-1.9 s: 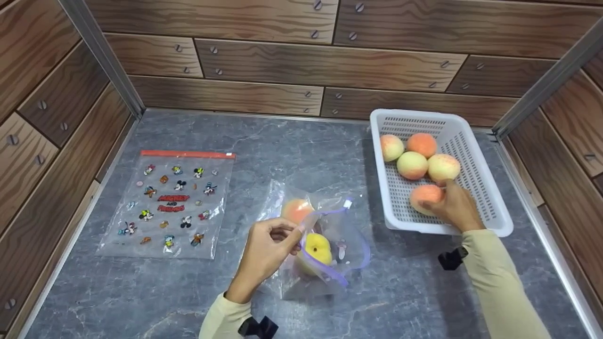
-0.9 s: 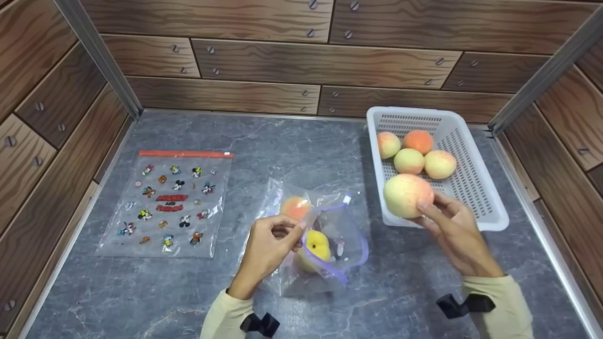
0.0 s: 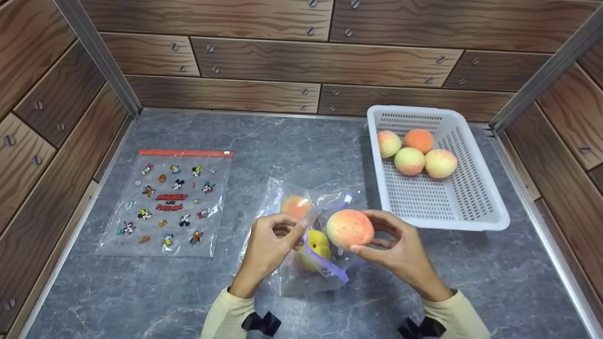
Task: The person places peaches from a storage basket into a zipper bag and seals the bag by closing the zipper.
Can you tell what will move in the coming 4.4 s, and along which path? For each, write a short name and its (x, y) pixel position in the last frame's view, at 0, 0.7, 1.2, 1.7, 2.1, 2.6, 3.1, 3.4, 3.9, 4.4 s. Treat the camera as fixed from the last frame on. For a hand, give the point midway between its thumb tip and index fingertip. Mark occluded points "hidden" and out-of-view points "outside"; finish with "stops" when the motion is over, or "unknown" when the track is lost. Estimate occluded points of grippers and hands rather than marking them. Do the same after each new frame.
clear zipper bag with purple seal: (314, 240) (315, 239) (313, 242) (314, 241) (323, 237) (323, 229) (322, 229) (317, 226) (323, 232) (313, 225)
orange-red and yellow peach: (350, 230) (324, 230) (350, 247) (349, 248) (336, 254) (328, 249) (326, 246) (317, 247) (322, 250) (316, 239)
left hand: (316, 229) (314, 228) (317, 228) (319, 229) (316, 229) (307, 220) (302, 213) (295, 209) (308, 220) (295, 189)
right hand: (364, 233) (362, 232) (376, 229) (359, 228) (362, 213) (357, 195) (364, 211) (360, 205) (373, 212) (368, 196)

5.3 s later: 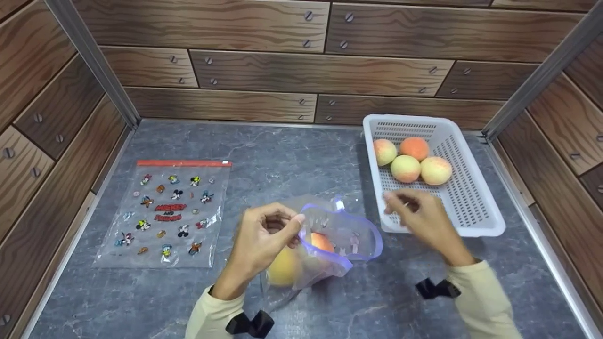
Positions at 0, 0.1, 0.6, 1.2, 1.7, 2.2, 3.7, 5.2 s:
pale yellow peach with red blush: (405, 169) (405, 169) (405, 169) (405, 173) (408, 185) (407, 185) (357, 222) (342, 239)
right hand: (390, 201) (404, 183) (418, 155) (407, 175) (408, 186) (410, 186) (374, 224) (360, 238)

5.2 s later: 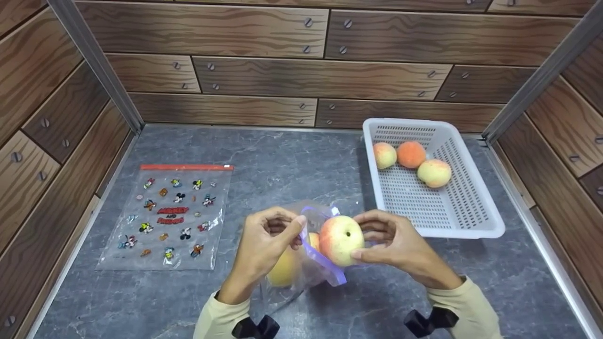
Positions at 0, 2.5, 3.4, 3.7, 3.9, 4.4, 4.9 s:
pale yellow peach with red blush: (341, 240) (309, 270) stops
orange and pale yellow peach: (433, 173) hidden (420, 199) (419, 201) (419, 193) (408, 166) (395, 191)

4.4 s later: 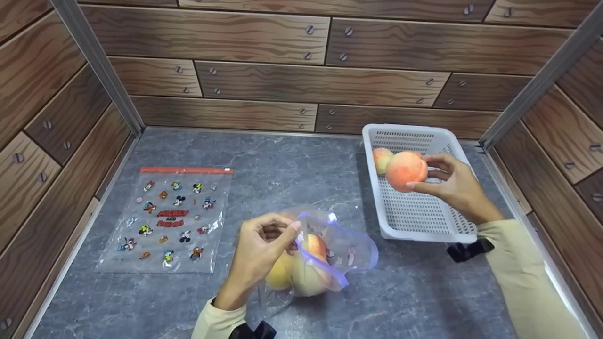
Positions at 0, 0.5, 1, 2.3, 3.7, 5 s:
clear zipper bag with purple seal: (316, 257) (317, 258) (309, 257) (316, 258) (316, 251) (319, 245)
pale yellow peach with red blush: (310, 275) (310, 277) (309, 276) (310, 281) (308, 272) (335, 265)
orange and pale yellow peach: (407, 171) (394, 196) (354, 235) (318, 254) (312, 247) (317, 236)
left hand: (308, 231) (310, 233) (310, 233) (312, 231) (299, 216) (306, 204)
right hand: (419, 179) (410, 207) (373, 242) (365, 242) (355, 252) (377, 235)

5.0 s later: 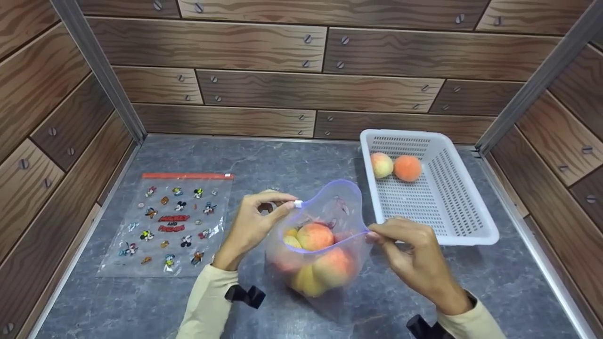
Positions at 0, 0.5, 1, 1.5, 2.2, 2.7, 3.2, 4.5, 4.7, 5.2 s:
pale yellow peach with red blush: (334, 266) (334, 267) (338, 265) (355, 253) (351, 247) (346, 243) hidden hidden hidden hidden
orange and pale yellow peach: (316, 238) (316, 239) (315, 239) (316, 242) (314, 241) (310, 242) hidden (299, 245) stops
left hand: (305, 207) (303, 210) (302, 210) (274, 218) (271, 224) (273, 225) (277, 224) (277, 227) (277, 227) (288, 226)
right hand: (375, 237) (376, 240) (383, 234) (414, 224) (413, 226) (403, 216) (285, 224) (300, 222) stops

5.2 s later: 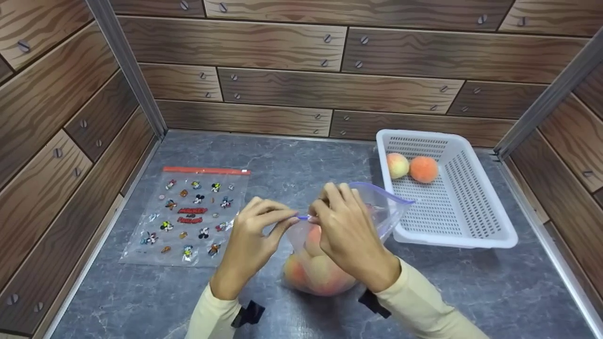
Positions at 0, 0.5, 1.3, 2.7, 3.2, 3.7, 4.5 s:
left hand: (306, 219) (303, 223) (297, 222) (281, 221) (280, 219) (276, 218) (283, 217)
right hand: (321, 217) (325, 218) (342, 216) (384, 213) (401, 213) (411, 213) (395, 202)

